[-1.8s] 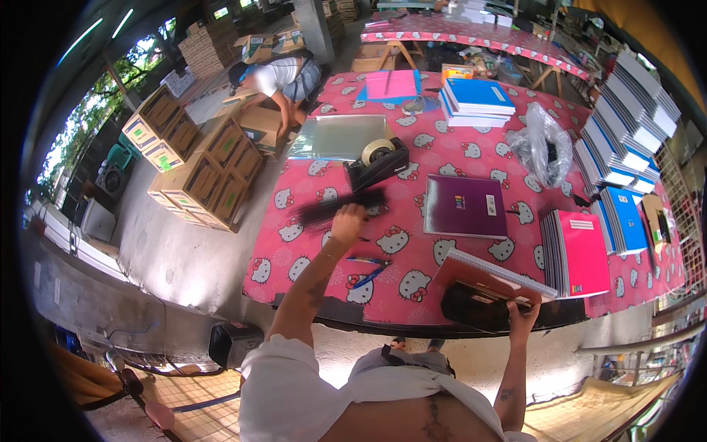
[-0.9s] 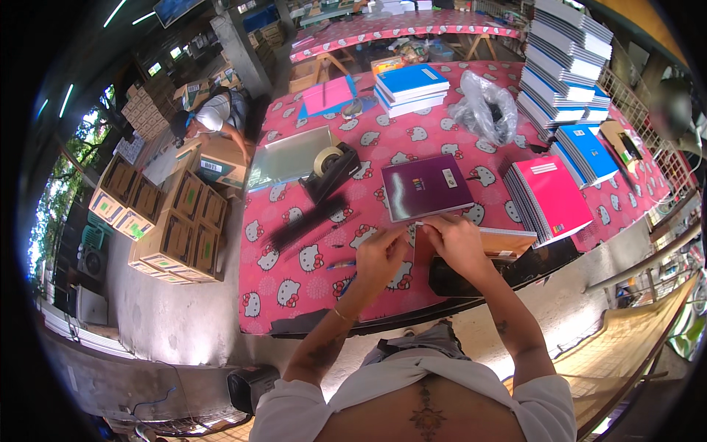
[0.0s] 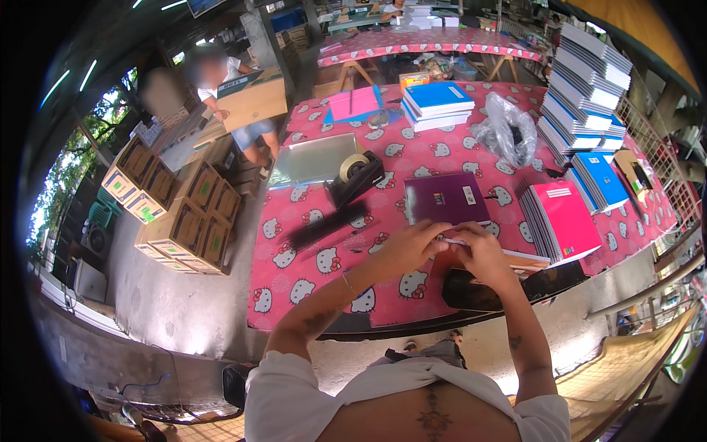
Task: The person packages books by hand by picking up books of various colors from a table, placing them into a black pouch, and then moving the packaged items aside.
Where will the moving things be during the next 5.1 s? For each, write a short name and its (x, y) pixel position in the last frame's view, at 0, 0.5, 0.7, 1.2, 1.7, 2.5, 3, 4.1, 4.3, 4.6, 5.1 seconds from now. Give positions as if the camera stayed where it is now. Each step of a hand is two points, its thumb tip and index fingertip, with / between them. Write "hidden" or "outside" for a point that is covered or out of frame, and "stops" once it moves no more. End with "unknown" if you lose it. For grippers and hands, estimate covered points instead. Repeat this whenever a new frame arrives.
red-brown notebook: (503, 261) (483, 258) (483, 259) (491, 258) (496, 258) (483, 257) (486, 256) (491, 259) (484, 254) (489, 255) (495, 257)
black spiral binding coil: (392, 243) (387, 237) (392, 240) (398, 232) (392, 233) (405, 226) (418, 225) (443, 233) (445, 234) (458, 234) (467, 238)
left hand: (442, 244)/(441, 236) (446, 235)/(442, 233) (443, 233)/(434, 234) (443, 241)/(445, 228) (433, 235)/(425, 238) (447, 246)/(447, 229) (456, 271)/(450, 235) (481, 252)/(474, 237) (478, 270)/(467, 235) (477, 254)/(471, 215) (488, 264)/(487, 225)
right hand: (454, 246)/(453, 236) (469, 249)/(464, 239) (468, 249)/(464, 241) (467, 248)/(462, 237) (443, 248)/(446, 238) (483, 252)/(480, 240) (481, 251)/(481, 243) (510, 266)/(505, 251) stops

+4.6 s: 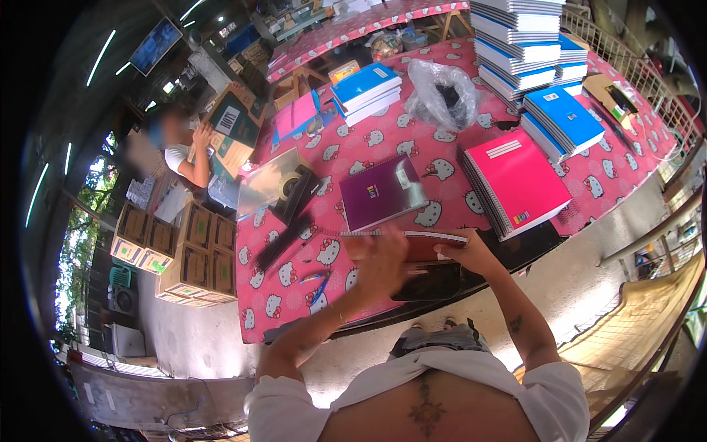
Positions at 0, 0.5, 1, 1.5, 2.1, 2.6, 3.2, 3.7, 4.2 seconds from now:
red-brown notebook: (414, 245) (420, 247) (397, 247) (397, 252) (411, 253) (408, 262) (390, 260) (466, 170) (515, 178)
blue-handled pliers: (318, 283) (318, 283) (318, 283) (318, 283) (325, 284) (336, 271) (317, 277) (315, 281) (313, 284)
black spiral binding coil: (373, 232) (384, 234) (398, 234) (399, 244) (410, 242) (408, 250) (388, 251) (414, 123) hidden
left hand: (405, 246)/(383, 210) (420, 253)/(405, 214) (448, 266)/(438, 224) (450, 289)/(434, 249) (334, 286)/(325, 270) (326, 263)/(346, 262) (324, 275)/(322, 262) (417, 167)/(411, 143) (491, 186)/(481, 165)
right hand: (438, 249)/(431, 235) (436, 254)/(428, 236) (440, 250)/(434, 236) (440, 261)/(439, 245) (380, 284)/(369, 267) (362, 244)/(367, 238) (424, 228)/(436, 207) (563, 193)/(568, 185) (565, 193)/(561, 188)

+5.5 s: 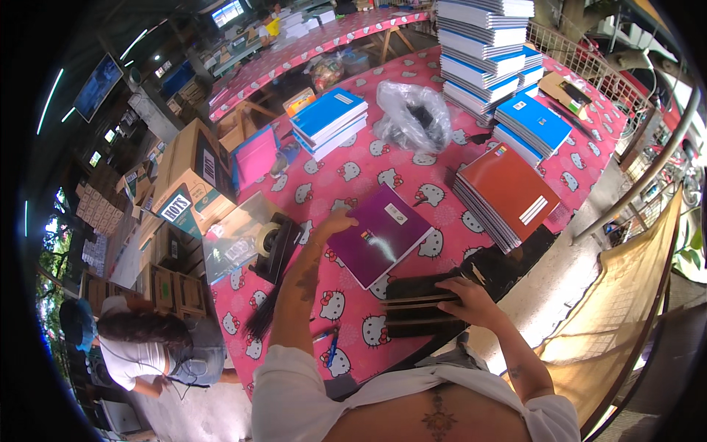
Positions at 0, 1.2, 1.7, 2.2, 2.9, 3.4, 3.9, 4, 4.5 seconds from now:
yellow notebook: hidden (381, 221) (387, 216) (376, 221) (465, 260) (477, 264) (476, 265) (473, 267) (443, 279)
black slotted book holder: (425, 306) (440, 303) stops
left hand: (361, 224)/(351, 214) (392, 246)/(392, 244) (392, 245)/(394, 227) (391, 250)/(400, 229) (452, 255)/(459, 239) (473, 268)/(478, 255) (474, 274)/(475, 265) (471, 273)/(472, 264) (412, 299)/(389, 280)
right hand: (444, 305)/(441, 283) (466, 297)/(462, 284) (431, 234)/(432, 224) (426, 223)/(424, 214) (484, 276)/(479, 263) (494, 277)/(491, 266) (491, 277)/(487, 264) (485, 279)/(482, 266) (473, 285)/(479, 260)

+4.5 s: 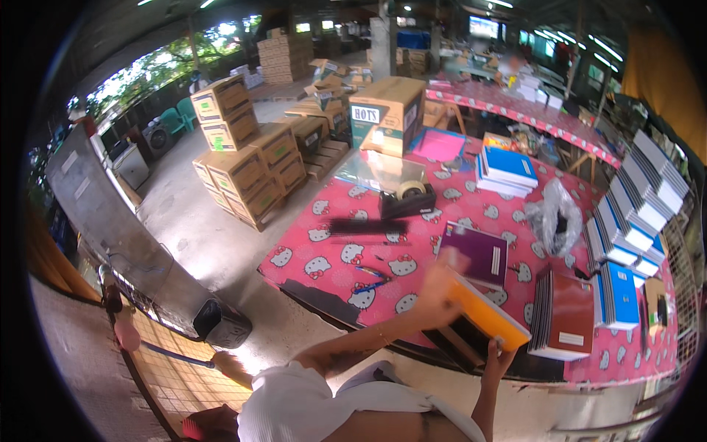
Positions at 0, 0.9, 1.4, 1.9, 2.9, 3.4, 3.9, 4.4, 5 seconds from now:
black spiral binding coil: hidden (398, 236) (405, 261) (405, 260) (404, 251) (414, 257) (420, 260) (438, 267) (443, 272)
left hand: (456, 301)/(459, 272) (411, 246)/(413, 236) (430, 276)/(437, 266) (427, 273)/(431, 266) (441, 275)/(445, 269) (435, 287)/(443, 265) (447, 290)/(446, 254) (449, 300)/(454, 269) (457, 311)/(464, 274)
right hand: (491, 341)/(509, 330) (453, 286)/(461, 269) (449, 278)/(452, 272) (446, 280)/(449, 276) (459, 293)/(461, 282) (467, 291)/(469, 282) (464, 294)/(464, 283) (478, 303)/(475, 286) (467, 308)/(477, 288)

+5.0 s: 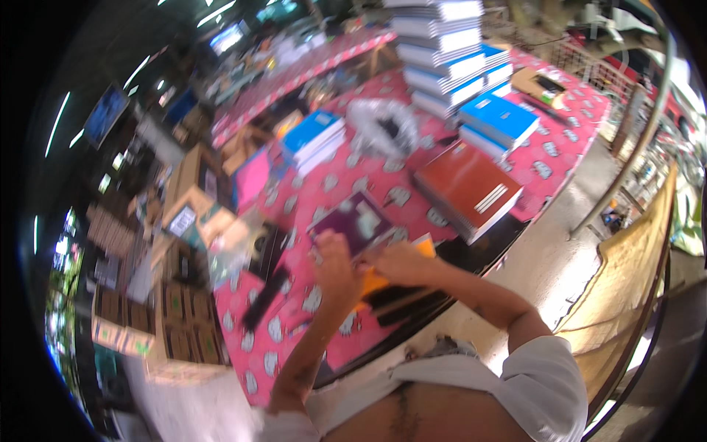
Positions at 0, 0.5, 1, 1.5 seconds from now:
yellow notebook: (395, 267) (395, 268) (386, 271) (374, 278)
black spiral binding coil: (332, 281) (336, 283) (326, 277) (354, 271)
left hand: (379, 288)/(350, 261) (375, 273)/(367, 269) (386, 268)/(354, 242) (404, 277)/(383, 245)
right hand: (380, 281)/(369, 259) (415, 265)/(403, 243) (414, 262)/(405, 252) (411, 265)/(405, 257)

